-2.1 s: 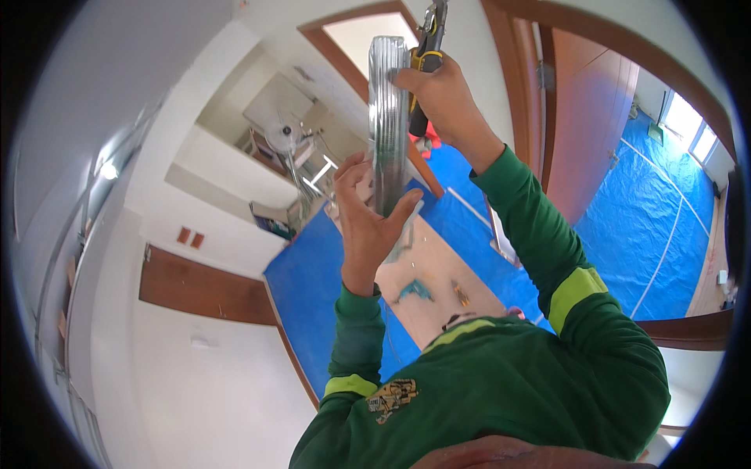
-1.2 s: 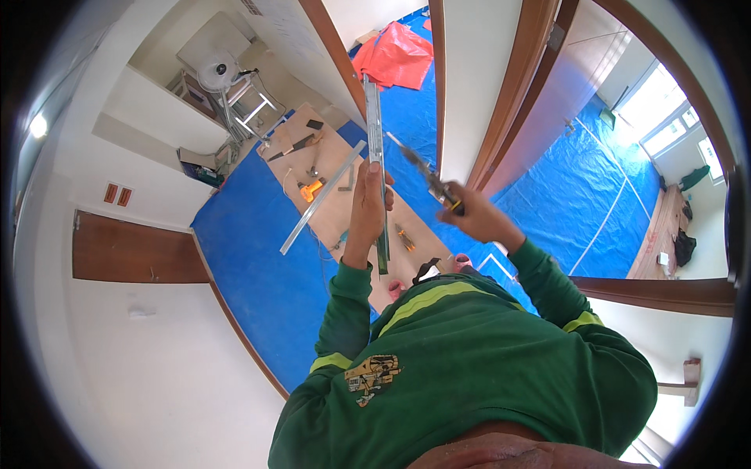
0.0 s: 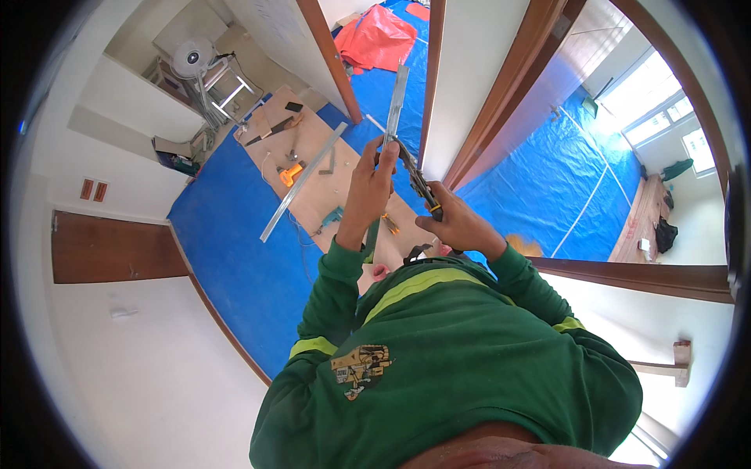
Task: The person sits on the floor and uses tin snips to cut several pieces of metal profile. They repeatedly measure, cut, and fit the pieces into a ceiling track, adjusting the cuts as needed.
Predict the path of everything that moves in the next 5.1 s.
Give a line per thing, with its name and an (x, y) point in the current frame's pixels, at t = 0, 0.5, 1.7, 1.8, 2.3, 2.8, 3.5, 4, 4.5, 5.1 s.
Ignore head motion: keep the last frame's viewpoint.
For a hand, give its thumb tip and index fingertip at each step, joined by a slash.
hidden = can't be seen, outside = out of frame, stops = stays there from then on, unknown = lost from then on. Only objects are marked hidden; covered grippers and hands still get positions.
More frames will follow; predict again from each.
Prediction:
silver metal profile: (386, 152) (390, 149) (407, 168) (405, 170) (397, 151) (391, 191) (412, 193) (380, 181) (383, 190) (376, 199)
tin snips with black and yellow handles: (421, 185) (428, 181) (450, 126) (446, 131) (426, 133) (403, 184) (420, 196) (447, 189) (458, 217) (451, 214)
left hand: (391, 144)/(395, 146) (398, 138)/(402, 144) (408, 164)/(413, 170) (410, 172)/(406, 163) (397, 174)/(382, 150) (399, 196)/(393, 190) (409, 209)/(406, 193) (392, 185)/(385, 164) (388, 203)/(392, 176) (379, 215)/(392, 191)
right hand: (418, 222)/(426, 192) (432, 214)/(435, 187) (421, 154)/(426, 144) (420, 159)/(427, 150) (405, 161)/(416, 152) (411, 195)/(414, 180) (433, 203)/(437, 189) (440, 212)/(446, 196) (467, 242)/(460, 217) (464, 240)/(456, 215)

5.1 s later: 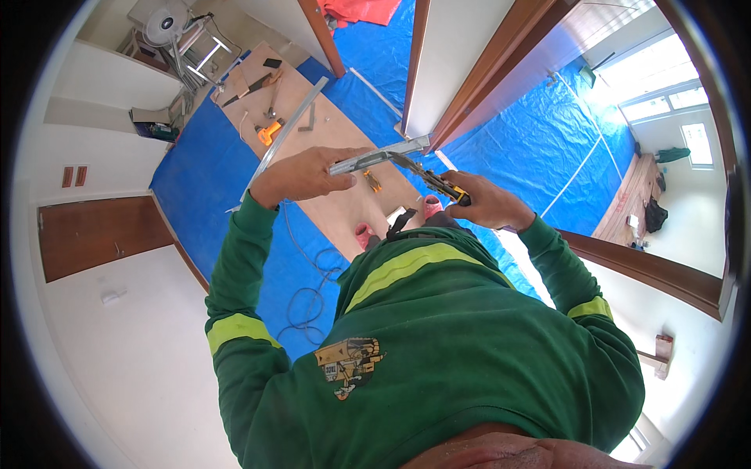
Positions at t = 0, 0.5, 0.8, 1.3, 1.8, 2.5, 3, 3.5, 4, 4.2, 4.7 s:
silver metal profile: (350, 164) (348, 166) (345, 168) (341, 173) (340, 176) (336, 179) (333, 185) (351, 166) (350, 149) (361, 116) hidden
tin snips with black and yellow handles: (434, 181) (432, 189) (429, 194) (425, 199) (423, 202) (419, 202) (418, 199) (404, 135) (436, 84) (449, 52) (680, 94)
left hand: (352, 183)/(368, 155) (345, 185)/(371, 155) (342, 187)/(368, 158) (333, 191)/(361, 164) (329, 192)/(364, 163) (327, 194)/(361, 160) (327, 199)/(359, 161) (358, 182)/(367, 152) (340, 174)/(331, 159) (333, 149)/(332, 130) unknown
right hand: (448, 210)/(440, 181) (445, 220)/(438, 195) (443, 228)/(435, 205) (436, 236)/(427, 207) (430, 236)/(427, 212) (427, 237)/(425, 219) (427, 229)/(430, 219) (413, 164)/(419, 128) (459, 108)/(459, 86) (486, 71)/(496, 42) (647, 89)/(687, 78)

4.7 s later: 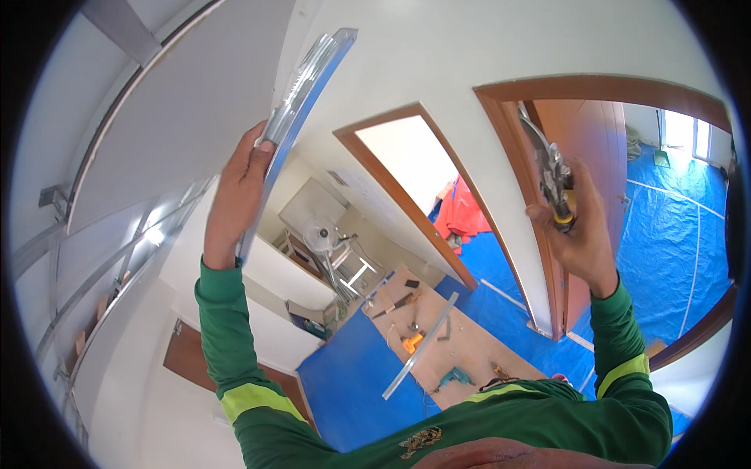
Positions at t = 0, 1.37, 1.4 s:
silver metal profile: (285, 123) outside outside
tin snips with black and yellow handles: (554, 176) (609, 167) (606, 167)
left hand: (270, 145)/(269, 136) (207, 3)/outside (207, 3)/outside
right hand: (527, 208)/(550, 156) (576, 200)/(586, 159) (574, 202)/(584, 159)

